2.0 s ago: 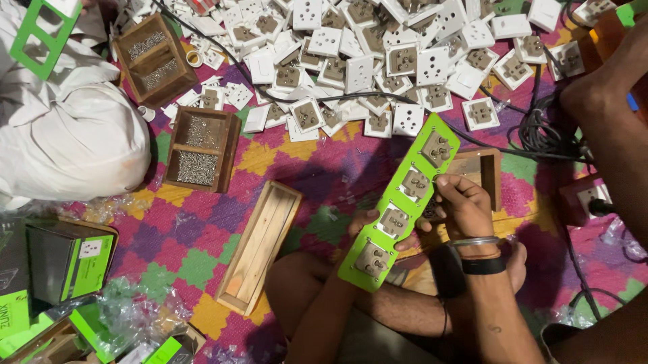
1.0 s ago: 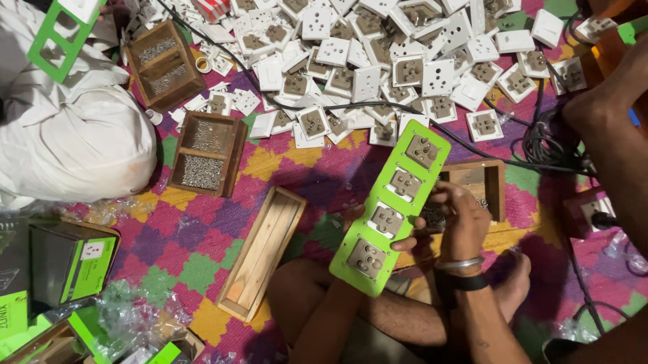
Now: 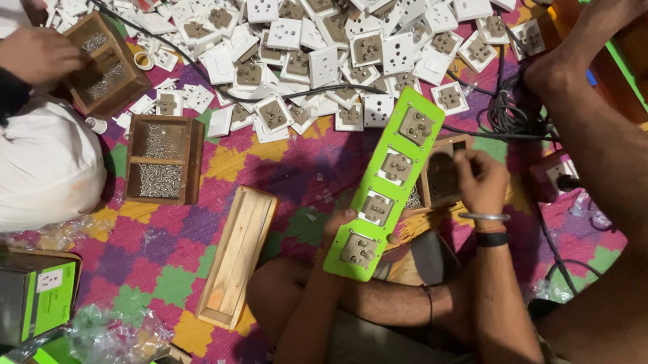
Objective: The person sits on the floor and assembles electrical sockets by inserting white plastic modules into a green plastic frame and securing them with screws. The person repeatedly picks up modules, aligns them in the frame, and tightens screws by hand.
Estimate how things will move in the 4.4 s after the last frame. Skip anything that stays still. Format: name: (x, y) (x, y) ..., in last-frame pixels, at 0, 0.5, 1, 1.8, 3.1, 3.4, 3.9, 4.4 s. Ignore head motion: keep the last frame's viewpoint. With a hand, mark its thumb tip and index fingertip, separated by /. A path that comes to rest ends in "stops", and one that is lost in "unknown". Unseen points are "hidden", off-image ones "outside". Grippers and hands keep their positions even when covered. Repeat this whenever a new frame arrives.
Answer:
green switch plate with white socket modules: (386, 186) (385, 183) (384, 182) (386, 180) (382, 179) (367, 175) (370, 172) (390, 186)
left hand: (355, 208)/(390, 199) (357, 213)/(392, 189) (359, 208)/(385, 176) (359, 204)/(382, 179) (355, 203)/(383, 182) (342, 195)/(378, 183) (344, 196)/(377, 176) (387, 237)/(383, 189)
right hand: (455, 157)/(454, 157) (444, 168)/(442, 165) (419, 185)/(414, 183) (410, 183)/(408, 181) (401, 183)/(411, 181) (404, 193)/(395, 183) (418, 178)/(398, 165) (433, 164)/(422, 177)

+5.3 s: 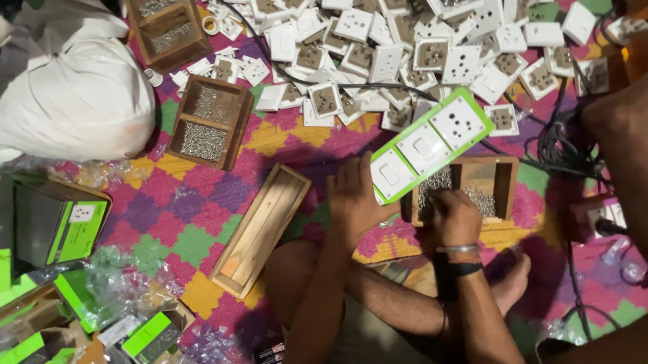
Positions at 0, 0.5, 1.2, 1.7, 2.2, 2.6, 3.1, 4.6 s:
green switch plate with white socket modules: (407, 162) (428, 182) (432, 179) (418, 167) (436, 182) (435, 184) (431, 163) (415, 137)
left hand: (395, 190)/(367, 154) (404, 221)/(394, 163) (408, 219)/(398, 162) (401, 204)/(381, 153) (413, 214)/(403, 157) (405, 213)/(414, 165) (417, 197)/(389, 151) (366, 179)/(411, 156)
right hand: (433, 203)/(434, 197) (437, 183)/(438, 179) (440, 182)/(448, 190) (432, 203)/(436, 200) (416, 177)/(418, 172) (415, 177)/(425, 171) (476, 171)/(472, 182) (454, 191)/(458, 186)

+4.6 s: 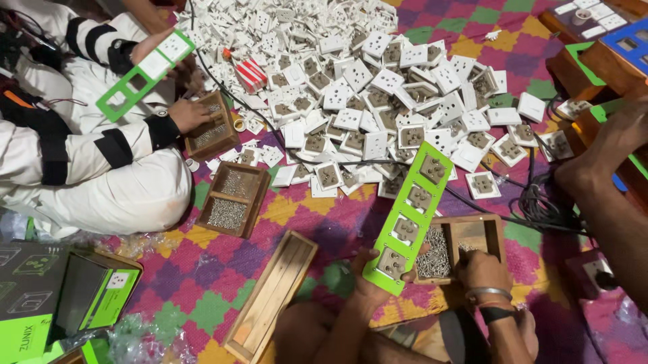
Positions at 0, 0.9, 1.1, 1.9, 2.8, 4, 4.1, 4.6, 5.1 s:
green switch plate with white socket modules: (411, 214) (412, 220) (421, 227) (420, 228) (416, 229) (440, 226) (438, 228) (413, 212) (411, 215)
left hand: (372, 250)/(410, 230) (373, 253)/(412, 237) (379, 259)/(417, 245) (381, 259)/(415, 247) (377, 255)/(407, 244) (392, 263)/(429, 260) (391, 262)/(427, 259) (371, 247)/(406, 238) (373, 244)/(410, 240)
right hand: (460, 266)/(463, 262) (455, 246)/(452, 245) (443, 240)/(438, 240) (437, 241)/(436, 239) (433, 247)/(435, 241) (463, 233)/(457, 232) (463, 233)/(457, 230) (462, 265)/(468, 256) (465, 251)/(473, 249)

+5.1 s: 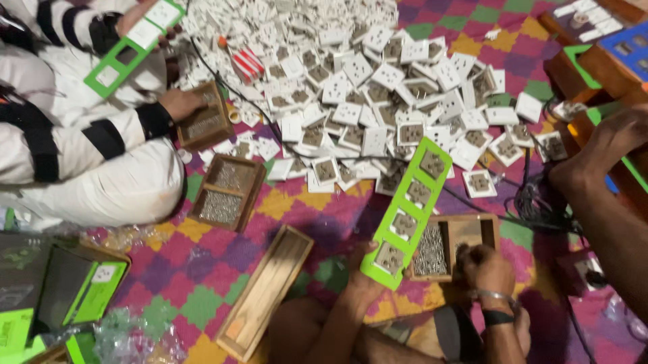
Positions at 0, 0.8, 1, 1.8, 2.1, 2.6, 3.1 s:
right hand: (462, 246)/(471, 244) (424, 249)/(421, 249) (422, 242)/(422, 242) (421, 242)/(418, 244) (418, 248)/(419, 246) (433, 253)/(418, 249) (441, 248)/(424, 236)

